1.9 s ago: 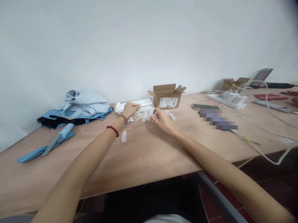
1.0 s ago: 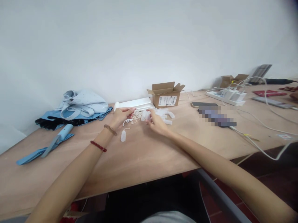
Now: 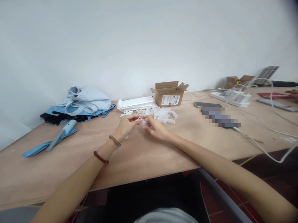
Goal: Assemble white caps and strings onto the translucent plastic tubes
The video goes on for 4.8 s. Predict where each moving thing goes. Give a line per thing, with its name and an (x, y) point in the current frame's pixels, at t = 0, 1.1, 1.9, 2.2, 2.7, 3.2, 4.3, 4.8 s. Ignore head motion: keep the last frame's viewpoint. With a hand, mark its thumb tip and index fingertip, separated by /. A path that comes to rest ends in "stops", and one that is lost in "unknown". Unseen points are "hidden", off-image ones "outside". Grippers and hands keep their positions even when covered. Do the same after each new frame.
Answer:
translucent plastic tube: (144, 123) (146, 126) (144, 126) (137, 128) (129, 133) stops
short cream string: (141, 118) (143, 121) (143, 120) (137, 121) (131, 125) (132, 125) (132, 124) hidden
left hand: (144, 120)/(143, 117) (144, 123)/(145, 119) (146, 129)/(147, 121) (138, 133)/(138, 122) (130, 139)/(130, 124) (130, 138)/(130, 126) (134, 117)/(135, 119) (135, 120)/(135, 120)
right hand: (145, 127)/(142, 119) (144, 123)/(147, 126) (143, 121)/(142, 122) (139, 129)/(136, 128) (133, 138)/(133, 130) (133, 138)/(131, 131) (145, 112)/(146, 114) (149, 113)/(148, 110)

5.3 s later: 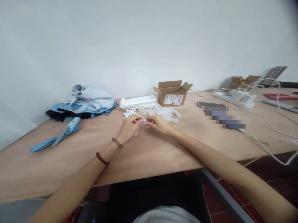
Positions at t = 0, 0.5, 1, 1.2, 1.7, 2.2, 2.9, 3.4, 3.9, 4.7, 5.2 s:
translucent plastic tube: (145, 121) (144, 123) (144, 124) (145, 124) (146, 122) (142, 120) (143, 125) (139, 128) (139, 131) stops
left hand: (143, 120)/(144, 121) (143, 121)/(145, 123) (143, 122)/(145, 122) (143, 122)/(145, 122) (146, 123)/(146, 122) (141, 119)/(142, 115) (144, 129)/(144, 120) (140, 132)/(141, 127) (137, 128)/(138, 123) unknown
right hand: (144, 124)/(146, 125) (143, 126)/(143, 123) (144, 128)/(142, 120) (144, 128)/(142, 122) (144, 125)/(145, 123) (142, 122)/(140, 117) (142, 123)/(140, 124) (142, 128)/(140, 127) (145, 126)/(142, 122) (163, 118)/(162, 116) (164, 119)/(164, 120)

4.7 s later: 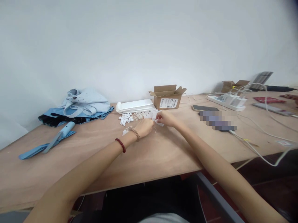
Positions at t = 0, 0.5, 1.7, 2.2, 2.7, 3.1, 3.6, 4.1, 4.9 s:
translucent plastic tube: hidden (155, 122) (137, 126) (137, 124) (138, 124) (141, 125) (138, 125) (136, 130) (137, 133)
right hand: (158, 121)/(157, 120) (159, 123)/(159, 123) (138, 130)/(137, 127) (139, 128)/(139, 123) (138, 128)/(136, 121) (137, 128)/(138, 121) (137, 127)/(137, 121) (138, 126)/(140, 126) (140, 131)/(138, 131)

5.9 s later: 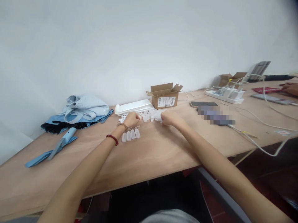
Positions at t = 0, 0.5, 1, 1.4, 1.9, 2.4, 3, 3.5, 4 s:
translucent plastic tube: hidden (157, 118) (152, 118) (148, 119) (145, 120) (143, 121) (142, 119) (142, 120) (140, 122)
left hand: (138, 120)/(139, 120) (136, 107)/(135, 107) (137, 118)/(135, 118) (135, 119)/(134, 120) (132, 118)/(133, 118) (133, 119)/(133, 119) (134, 120)/(134, 120) (133, 120)/(133, 120) (140, 121)/(141, 119)
right hand: (163, 124)/(163, 121) (160, 122)/(160, 122) (150, 121)/(150, 119) (149, 121)/(149, 120) (146, 123)/(146, 121) (144, 124)/(144, 122) (144, 124)/(141, 117) (143, 124)/(138, 118) (142, 125)/(139, 120)

